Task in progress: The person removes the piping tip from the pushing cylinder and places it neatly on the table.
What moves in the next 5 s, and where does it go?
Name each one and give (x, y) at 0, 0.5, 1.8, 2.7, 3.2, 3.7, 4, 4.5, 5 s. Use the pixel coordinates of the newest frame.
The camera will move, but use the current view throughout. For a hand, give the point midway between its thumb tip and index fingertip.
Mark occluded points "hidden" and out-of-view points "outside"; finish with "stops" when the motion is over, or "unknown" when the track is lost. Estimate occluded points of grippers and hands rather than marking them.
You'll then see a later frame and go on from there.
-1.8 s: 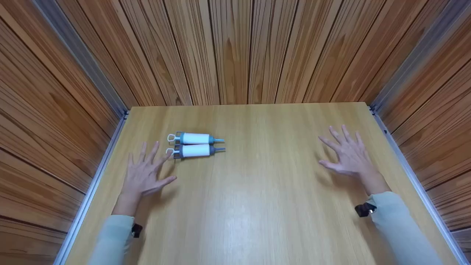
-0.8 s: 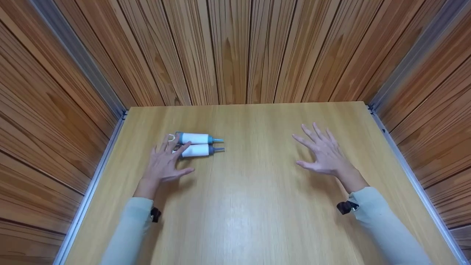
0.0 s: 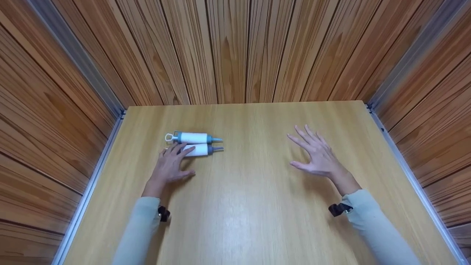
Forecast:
white piping cylinder with dark gray plunger cap: (194, 150) (192, 155) (195, 155) (201, 153) (209, 152) (218, 154) (222, 155) (230, 153) (238, 152)
gray screw collar: (210, 149) (210, 155) (213, 154) (220, 153) (228, 153) (238, 154) (243, 155) (251, 154) (259, 153)
long gray piping tip: (219, 149) (218, 156) (221, 154) (229, 153) (237, 153) (247, 155) (252, 155) (260, 154) (268, 153)
left hand: (198, 159) (196, 157) (196, 155) (203, 154) (211, 153) (219, 155) (224, 155) (231, 155) (240, 154)
right hand: (293, 150) (296, 146) (297, 144) (292, 148) (289, 150) (284, 151) (278, 153) (269, 155) (263, 155)

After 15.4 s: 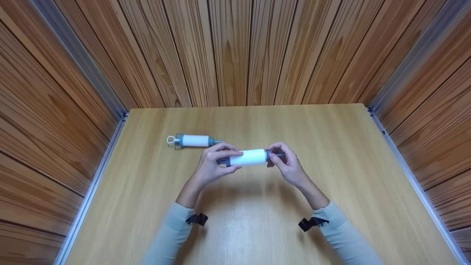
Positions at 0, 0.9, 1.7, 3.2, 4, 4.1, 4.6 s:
white piping cylinder with dark gray plunger cap: (247, 158) (247, 157) (247, 157) (245, 158) (233, 159) (231, 159) (226, 155)
left hand: (245, 160) (245, 161) (245, 160) (243, 161) (232, 162) (230, 162) (226, 158)

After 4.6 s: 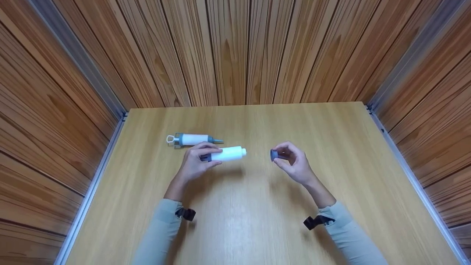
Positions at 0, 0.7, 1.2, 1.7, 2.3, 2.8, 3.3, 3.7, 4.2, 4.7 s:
left hand: (225, 157) (226, 153) (227, 157) (228, 159) (221, 156) (221, 156) (221, 154) (222, 150) (226, 145) (236, 146)

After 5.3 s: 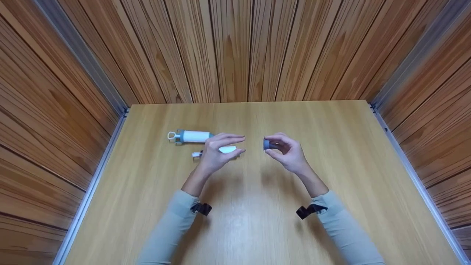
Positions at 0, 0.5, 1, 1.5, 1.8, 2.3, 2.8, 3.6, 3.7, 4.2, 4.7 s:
gray screw collar: (266, 144) (263, 144) (259, 147) (257, 147) stops
long gray piping tip: (274, 146) (271, 146) (267, 148) (265, 149) (263, 148) (260, 146) (261, 146) (261, 147) (260, 147) stops
left hand: (248, 145) (256, 145) (258, 147) (259, 148) (257, 146) stops
right hand: (270, 146) (266, 146) (262, 148) (261, 149) (265, 147) stops

